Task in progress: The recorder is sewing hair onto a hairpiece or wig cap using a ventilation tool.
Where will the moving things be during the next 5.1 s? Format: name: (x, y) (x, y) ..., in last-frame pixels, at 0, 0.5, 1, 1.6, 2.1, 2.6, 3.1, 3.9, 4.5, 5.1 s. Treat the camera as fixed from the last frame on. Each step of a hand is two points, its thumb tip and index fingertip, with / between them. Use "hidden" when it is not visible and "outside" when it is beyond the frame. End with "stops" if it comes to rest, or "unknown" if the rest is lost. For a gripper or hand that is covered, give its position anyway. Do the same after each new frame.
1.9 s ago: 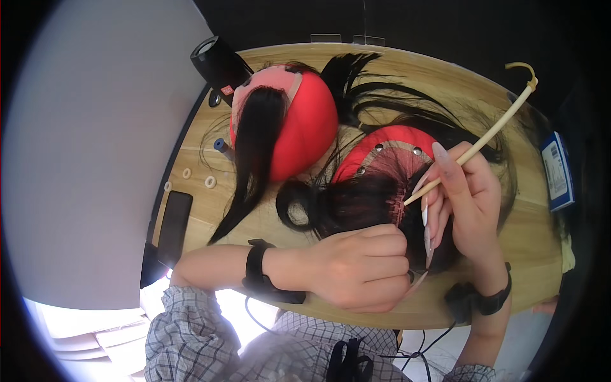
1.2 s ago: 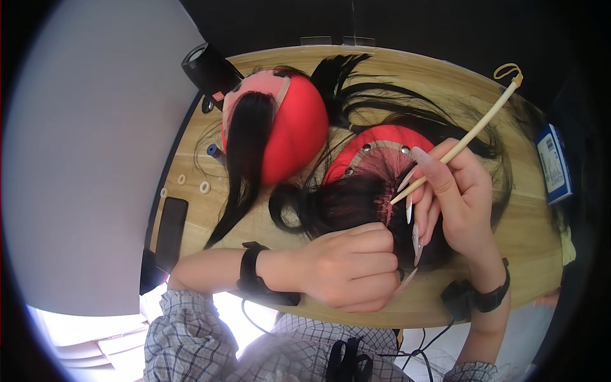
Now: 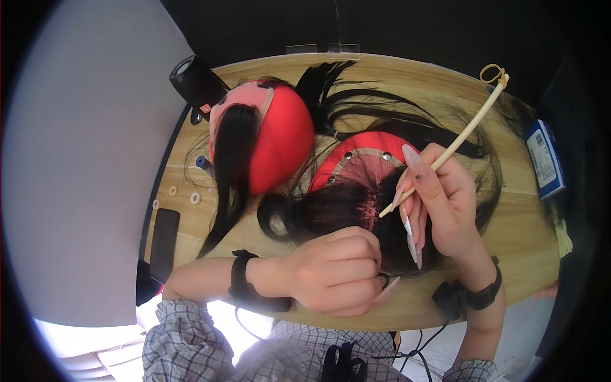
wooden ventilation needle with rubber band: (450, 151) (450, 152) (455, 163) (453, 171) (455, 168) (458, 158) (463, 162) (474, 164) (492, 189) (498, 179)
thin lock of black hair: (384, 280) (375, 313) (372, 308) (379, 303) (383, 306) (383, 303) (384, 300) (383, 298) (383, 297) hidden
left hand: (379, 280)/(370, 281) (363, 315)/(358, 309) (365, 309)/(362, 305) (371, 306)/(366, 302) (377, 305)/(365, 304) (379, 302)/(367, 302) (381, 300)/(370, 300) (380, 298)/(369, 298) (381, 301)/(364, 297) (373, 274)/(355, 281)
right hand: (416, 166)/(403, 180) (421, 166)/(407, 181) (414, 186)/(398, 192) (413, 191)/(396, 196) (418, 187)/(403, 201) (405, 187)/(415, 196) (406, 192)/(416, 199) (406, 200)/(418, 199) (414, 212)/(424, 205) (439, 177)/(441, 181)

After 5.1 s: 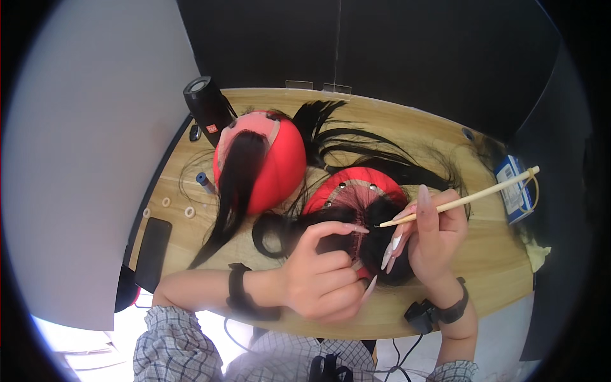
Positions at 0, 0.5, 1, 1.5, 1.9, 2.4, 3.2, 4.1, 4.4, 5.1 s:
wooden ventilation needle with rubber band: (461, 202) (456, 200) (463, 186) (498, 138) (538, 147) (506, 212) (498, 169) (532, 175) (398, 223) (480, 166)
thin lock of black hair: hidden hidden hidden hidden hidden hidden (272, 275) (301, 204) (307, 188) (324, 165)
left hand: (360, 281)/(346, 287) (368, 272)/(353, 281) (364, 277)/(350, 284) (342, 214)/(335, 250) (393, 195)/(370, 229) (375, 158)/(358, 202) (357, 193)/(343, 231) (371, 167)/(356, 194) (331, 124)/(331, 149) (346, 122)/(341, 154)
right hand: (414, 202)/(416, 205) (426, 201)/(413, 208) (449, 174)/(430, 194) (494, 121)/(469, 104) (547, 134)/(528, 97) (448, 194)/(434, 186) (470, 128)/(456, 139) (530, 118)/(508, 111) (345, 217)/(361, 200) (457, 131)/(459, 145)

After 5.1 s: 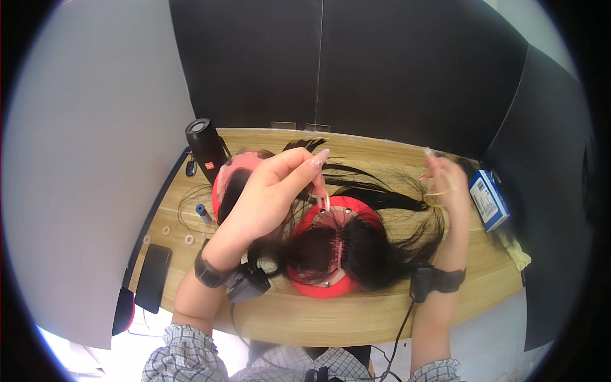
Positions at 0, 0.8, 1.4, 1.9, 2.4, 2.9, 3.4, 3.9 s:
wooden ventilation needle with rubber band: (447, 183) (402, 231) (456, 194) (436, 221) (393, 236) (431, 226) (433, 208) (421, 216)
thin lock of black hair: (307, 194) (357, 200) (299, 176) (327, 184) (344, 198) (308, 258) (283, 297) hidden
left hand: (322, 160)/(320, 185) (338, 193)/(338, 216) (211, 136)/(216, 181) (317, 174)/(326, 195) (334, 189)/(346, 208) (347, 204)/(344, 219) (341, 362)/(347, 356) (345, 280)/(329, 282)
right hand: (422, 157)/(426, 169) (358, 212)/(347, 192) (412, 170)/(398, 176) (390, 197)/(390, 167) (353, 213)/(352, 192) (380, 222)/(371, 191) (425, 182)/(381, 189) (410, 192)/(384, 207)

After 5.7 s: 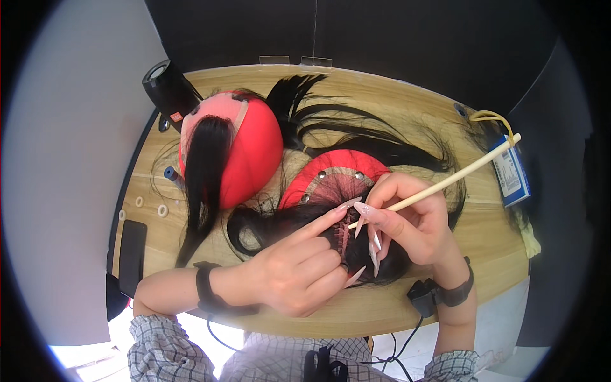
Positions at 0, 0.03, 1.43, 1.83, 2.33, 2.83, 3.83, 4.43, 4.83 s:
wooden ventilation needle with rubber band: (437, 187) (437, 187) (435, 185) (436, 183) (429, 175) (420, 163) stops
left hand: (344, 274)/(326, 274) (344, 273)/(326, 274) (340, 270)/(329, 270) (344, 271)/(321, 274) (341, 273)/(327, 272) (338, 274)/(324, 273) (342, 274)/(326, 273) (333, 244)/(324, 247) (332, 253)/(329, 250)
right hand: (370, 213)/(366, 217) (370, 213)/(366, 216) (365, 209)/(371, 219) (364, 210)/(370, 220) (364, 205)/(370, 216) (363, 198)/(365, 207) (368, 191)/(359, 210) (364, 188)/(366, 209) (366, 184)/(364, 208)

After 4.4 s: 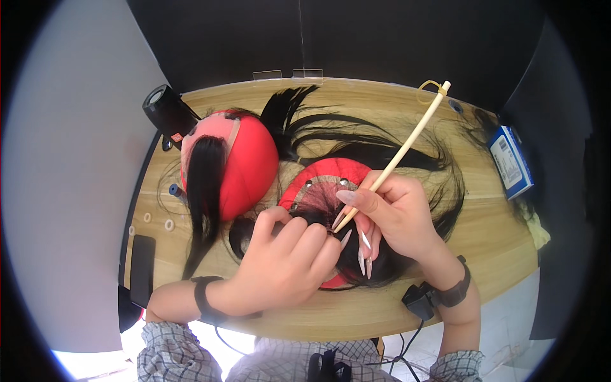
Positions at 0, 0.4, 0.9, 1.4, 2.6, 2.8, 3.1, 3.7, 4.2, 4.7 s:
left hand: (325, 249)/(315, 251) (324, 258)/(319, 254) (321, 280)/(328, 269) (353, 305)/(336, 305) (348, 312)/(346, 307) (351, 314)/(349, 307) (349, 312)/(346, 307) (349, 311)/(345, 306) (350, 310)/(344, 306) (354, 305)/(343, 304)
right hand: (346, 193)/(352, 213) (348, 189)/(349, 213) (353, 186)/(361, 214) (355, 184)/(352, 211) (353, 189)/(347, 210) (357, 186)/(350, 209) (361, 185)/(354, 206) (360, 188)/(350, 204) (356, 192)/(347, 206) (357, 194)/(350, 206)

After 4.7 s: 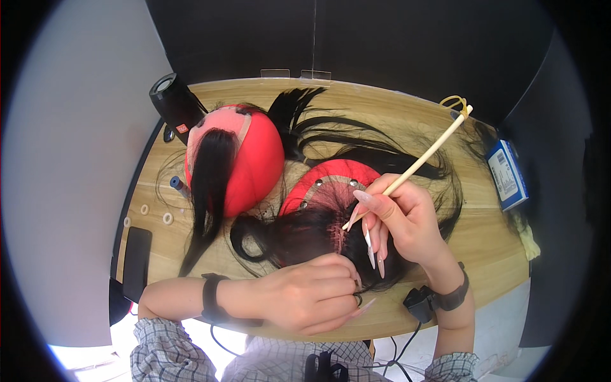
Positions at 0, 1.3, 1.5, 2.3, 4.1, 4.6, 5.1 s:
wooden ventilation needle with rubber band: (411, 170) (409, 171) (410, 171) (414, 185) (413, 174) (424, 181) (464, 207)
thin lock of black hair: (359, 299) (338, 319) (340, 324) (349, 324) (349, 319) (347, 315) (348, 306)
left hand: (358, 306)/(348, 305) (339, 316)/(322, 318) (341, 323)/(329, 324) (346, 324)/(336, 322) (348, 319)/(331, 318) (348, 312)/(336, 314) (346, 303)/(328, 307)
right hand: (367, 197)/(359, 208) (380, 184)/(364, 207) (382, 183)/(364, 206) (379, 201)/(363, 221) (369, 202)/(380, 217) (383, 190)/(379, 210) (401, 210)/(389, 219)

